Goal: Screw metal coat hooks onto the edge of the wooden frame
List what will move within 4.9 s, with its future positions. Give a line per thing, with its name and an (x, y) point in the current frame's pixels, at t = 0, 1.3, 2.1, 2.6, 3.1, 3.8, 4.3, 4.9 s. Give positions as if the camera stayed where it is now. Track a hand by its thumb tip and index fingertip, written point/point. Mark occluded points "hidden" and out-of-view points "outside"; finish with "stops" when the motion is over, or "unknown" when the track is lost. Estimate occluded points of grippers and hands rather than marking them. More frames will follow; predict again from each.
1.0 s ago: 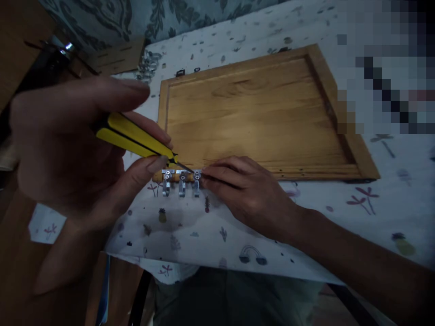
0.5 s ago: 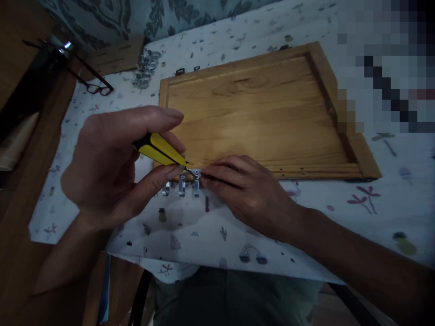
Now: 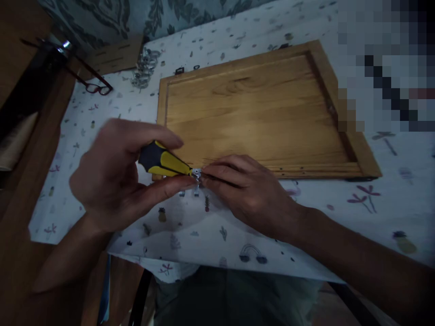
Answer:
yellow and black screwdriver: hidden (163, 158) (164, 149) (168, 153) (167, 153) (160, 148) (156, 144) (166, 152)

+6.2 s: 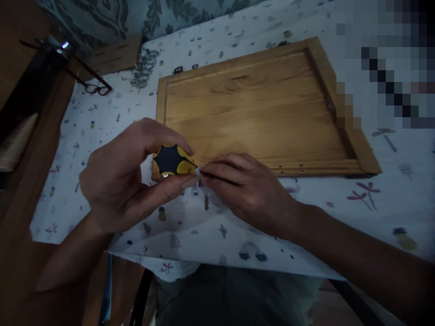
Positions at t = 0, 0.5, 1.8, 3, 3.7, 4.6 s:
yellow and black screwdriver: (176, 162) (169, 143) (164, 143) (168, 149) hidden (131, 130)
left hand: (192, 170)/(194, 152) (188, 154)/(183, 142) (180, 159)/(181, 137) (185, 167)/(181, 148) unknown

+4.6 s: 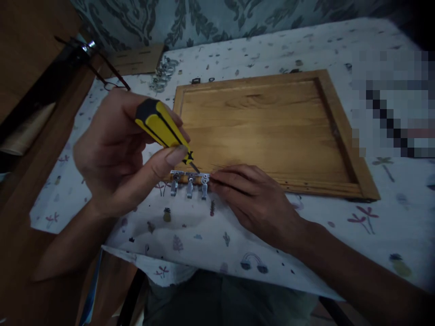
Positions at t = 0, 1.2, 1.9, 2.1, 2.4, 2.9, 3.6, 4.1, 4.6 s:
yellow and black screwdriver: (167, 132) (229, 147) hidden (363, 229) (323, 214) (320, 220) (320, 222) (329, 206) (324, 165)
left hand: (186, 145)/(185, 129) (245, 179)/(230, 146) (178, 227)/(166, 179) (194, 230)/(180, 174) (190, 222)/(172, 175) (188, 189)/(175, 162) (211, 204)/(197, 166) (213, 206)/(203, 169) (211, 203)/(202, 173)
right hand: (221, 191)/(209, 186) (242, 188)/(240, 133) unknown

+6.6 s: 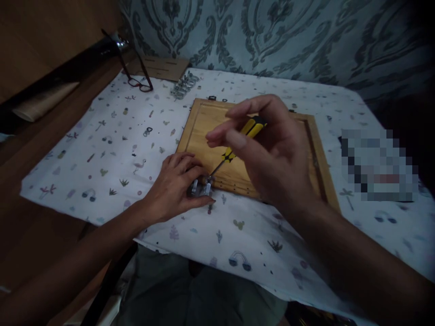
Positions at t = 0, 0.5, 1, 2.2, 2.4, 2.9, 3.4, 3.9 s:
yellow and black screwdriver: (238, 144) (237, 138) (239, 147) (250, 148) (240, 157) (239, 152) (248, 156) (245, 161)
right hand: (225, 128)/(233, 121) (232, 77)/(222, 143) (305, 61)/(217, 138) (269, 77)/(227, 155) (228, 102)/(218, 173) (200, 94)/(217, 163) unknown

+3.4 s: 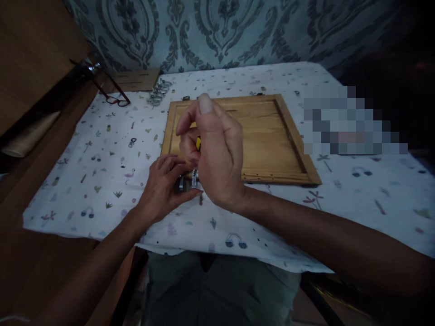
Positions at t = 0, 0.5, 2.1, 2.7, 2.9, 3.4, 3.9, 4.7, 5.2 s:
left hand: (201, 192)/(194, 171) (200, 190)/(192, 170) (210, 142)/(212, 129) (204, 144)/(213, 126) (210, 141)/(208, 128) (209, 146)/(213, 130) (200, 137)/(207, 119) (200, 142)/(204, 125) (207, 154)/(212, 125)
right hand: (209, 67)/(188, 136) (159, 96)/(198, 155) (224, 107)/(164, 137) (214, 188)/(199, 178) stops

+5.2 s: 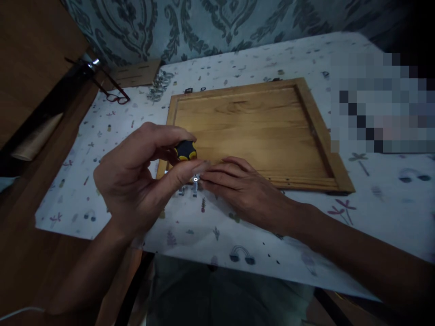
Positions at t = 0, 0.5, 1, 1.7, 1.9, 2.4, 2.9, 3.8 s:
yellow and black screwdriver: (188, 155) (189, 143) (193, 144) (182, 145) (184, 143) (184, 146) (179, 141) (175, 150)
left hand: (203, 164)/(204, 130) (204, 149)/(215, 130) (218, 94)/(197, 157) (192, 94)/(207, 105) (172, 79)/(191, 97) (205, 91)/(229, 103) (182, 82)/(207, 101) (170, 98)/(194, 113)

